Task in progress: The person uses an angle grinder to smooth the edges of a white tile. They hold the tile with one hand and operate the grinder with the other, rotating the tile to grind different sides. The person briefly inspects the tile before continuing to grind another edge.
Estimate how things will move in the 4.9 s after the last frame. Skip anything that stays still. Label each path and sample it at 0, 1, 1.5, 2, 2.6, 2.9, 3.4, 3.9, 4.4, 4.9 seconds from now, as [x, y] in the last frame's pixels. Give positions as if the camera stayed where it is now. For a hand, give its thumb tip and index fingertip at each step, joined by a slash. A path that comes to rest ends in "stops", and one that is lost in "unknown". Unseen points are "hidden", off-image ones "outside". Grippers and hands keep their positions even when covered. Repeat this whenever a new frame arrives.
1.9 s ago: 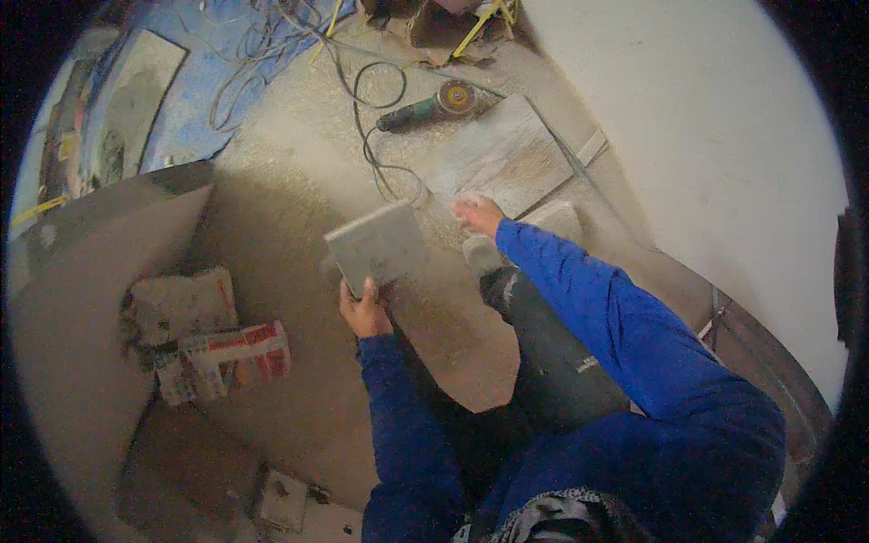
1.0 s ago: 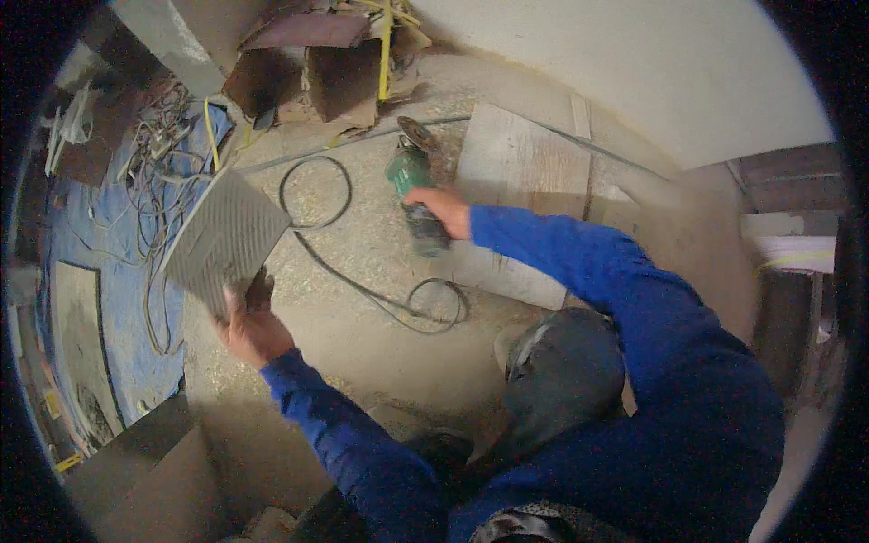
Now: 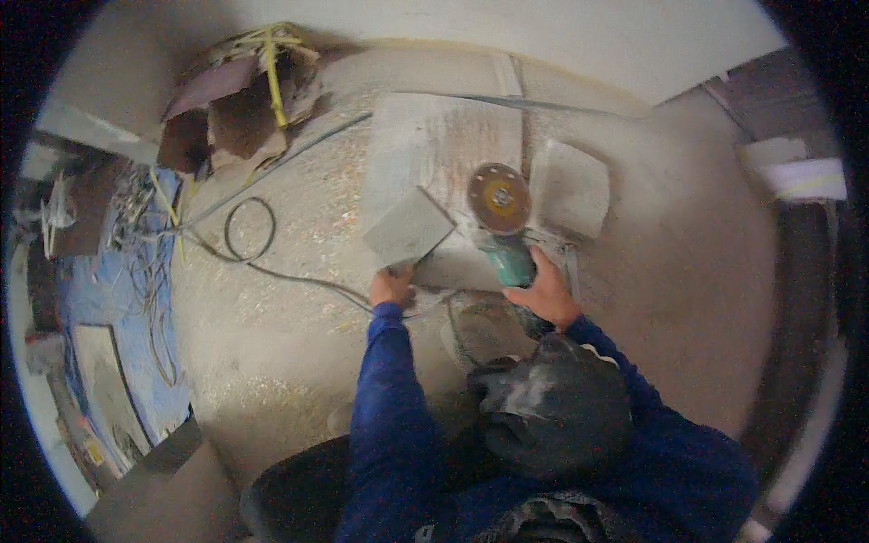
small square tile with ribbed back: [409, 228] [409, 233] [409, 233] [409, 233] [416, 219] [420, 211] [421, 215] [424, 224] stops
green angle grinder: [511, 255] [483, 235] [505, 240] [526, 245] [509, 265] [519, 254] [547, 248] [508, 246] [502, 240] [502, 238]
left hand: [408, 269]/[390, 276] [502, 298]/[496, 264] [531, 297]/[522, 260] [408, 258]/[374, 254] [417, 244]/[370, 241] [427, 237]/[369, 228] [410, 233]/[389, 224] [416, 248]/[399, 241] stops
right hand: [510, 291]/[522, 249] [510, 206]/[475, 219] [550, 207]/[502, 221] [531, 251]/[511, 235] [513, 282]/[510, 252] [515, 280]/[521, 243] [529, 278]/[536, 241] [507, 277]/[513, 236] [505, 269]/[512, 228] [506, 268]/[510, 227]

